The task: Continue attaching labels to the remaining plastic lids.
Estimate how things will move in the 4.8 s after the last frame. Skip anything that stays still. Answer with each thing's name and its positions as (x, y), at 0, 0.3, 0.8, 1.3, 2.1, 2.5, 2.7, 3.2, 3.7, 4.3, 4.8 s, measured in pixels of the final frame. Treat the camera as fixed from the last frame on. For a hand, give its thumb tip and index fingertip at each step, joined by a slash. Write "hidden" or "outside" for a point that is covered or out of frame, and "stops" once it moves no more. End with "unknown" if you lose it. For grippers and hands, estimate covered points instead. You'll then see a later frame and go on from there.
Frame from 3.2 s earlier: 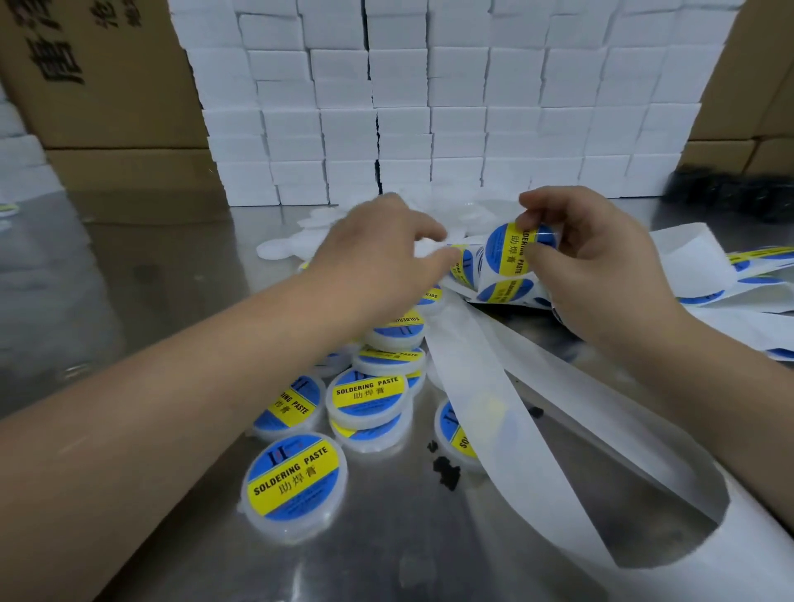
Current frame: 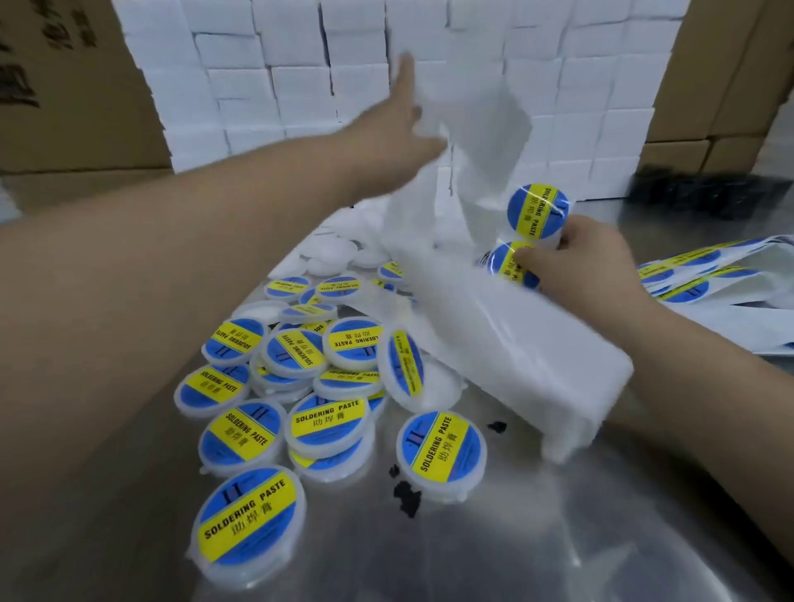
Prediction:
white backing paper strip: (496, 310) (524, 385) (561, 408) (547, 389) (422, 263) (411, 221) (475, 225) (644, 236) stops
strip of blue and yellow labels: (521, 248) (517, 260) (513, 265) (516, 264) (515, 264) (517, 262) (512, 263) (498, 267) (501, 264) (480, 267) (460, 285)
round soldering paste label: (538, 211) (542, 210) (541, 211) (542, 210) (535, 212) (536, 212) (520, 218) (500, 225) (507, 221) (482, 223) (453, 245)
left hand: (450, 121)/(410, 38) (428, 231)/(448, 233) (437, 336)/(457, 309) (437, 313)/(429, 314) (439, 176)/(427, 210) (379, 228)/(368, 237) unknown
right hand: (526, 239)/(533, 254) (527, 243)/(528, 247) (528, 238)/(530, 243) (528, 241)/(528, 243) (526, 241)/(526, 241) (525, 244)/(528, 247) (517, 247)/(523, 248) (507, 256)/(515, 270) (506, 252)/(515, 228) (484, 248)/(500, 250) (470, 275)/(460, 273)

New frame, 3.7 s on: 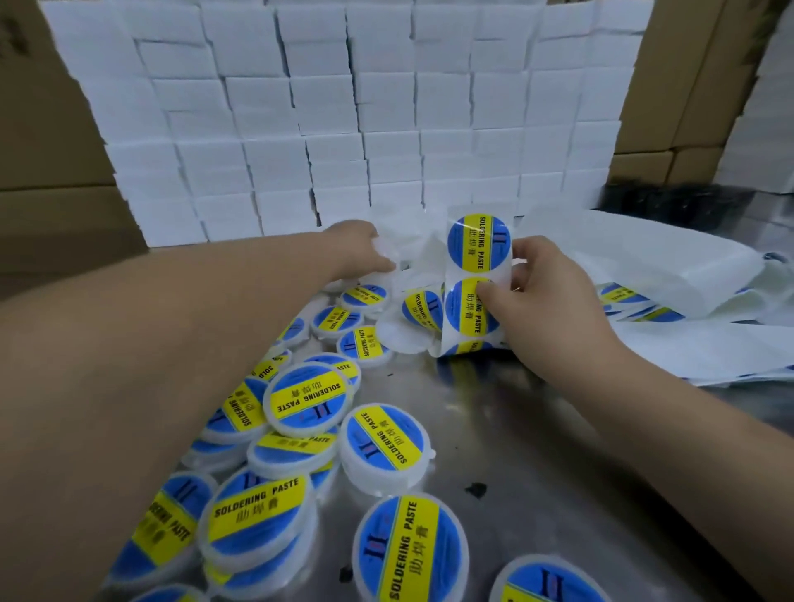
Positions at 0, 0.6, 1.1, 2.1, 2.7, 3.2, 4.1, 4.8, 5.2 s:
strip of blue and yellow labels: (471, 298) (447, 304) (421, 331) (452, 370) (452, 370) (452, 370) (452, 370) hidden hidden
round soldering paste label: (479, 242) (452, 245) (419, 271) (399, 264) (444, 268) (388, 291) (375, 292) (383, 285) (405, 298)
round white plastic lid: hidden hidden hidden hidden hidden (361, 277) (372, 290) (380, 285) (403, 299)
left hand: (394, 260)/(371, 237) (379, 184)/(369, 163) (410, 289)/(408, 260) (372, 243)/(348, 257) (370, 261)/(326, 239) (359, 249)/(388, 223) (400, 268)/(403, 241) (401, 253)/(412, 238) (412, 236)/(410, 283)
right hand: (479, 275)/(488, 250) (455, 273)/(473, 274) (440, 304)/(428, 303) (467, 240)/(459, 292) (477, 265)/(470, 285) (419, 280)/(415, 296) (410, 294)/(390, 291) (401, 294)/(399, 286) (402, 293)/(414, 330)

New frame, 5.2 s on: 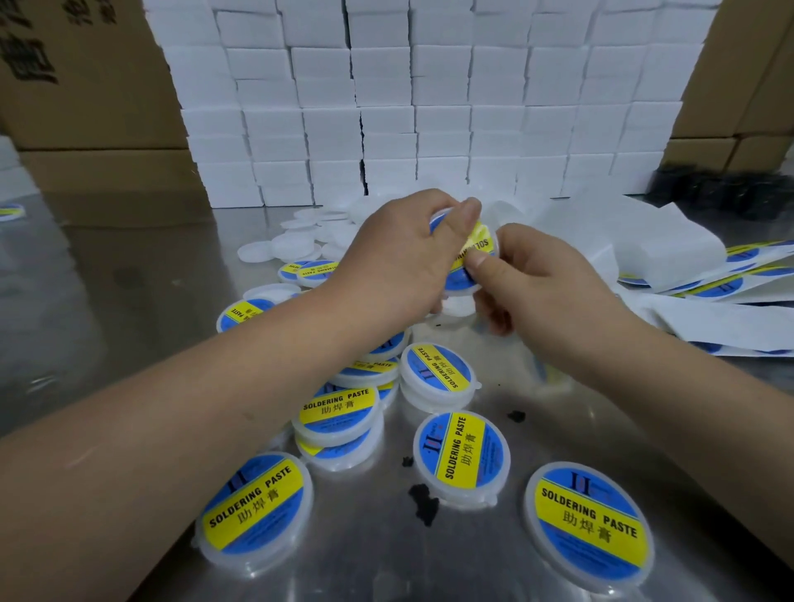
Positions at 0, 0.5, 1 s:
round soldering paste label: (466, 248) (392, 309) hidden
round white plastic lid: (465, 249) (392, 310) hidden
left hand: (479, 193)/(473, 234) (398, 260)/(371, 285) (566, 380)/(523, 347)
right hand: (463, 246)/(472, 277) (467, 241)/(467, 283) (512, 215)/(494, 240)

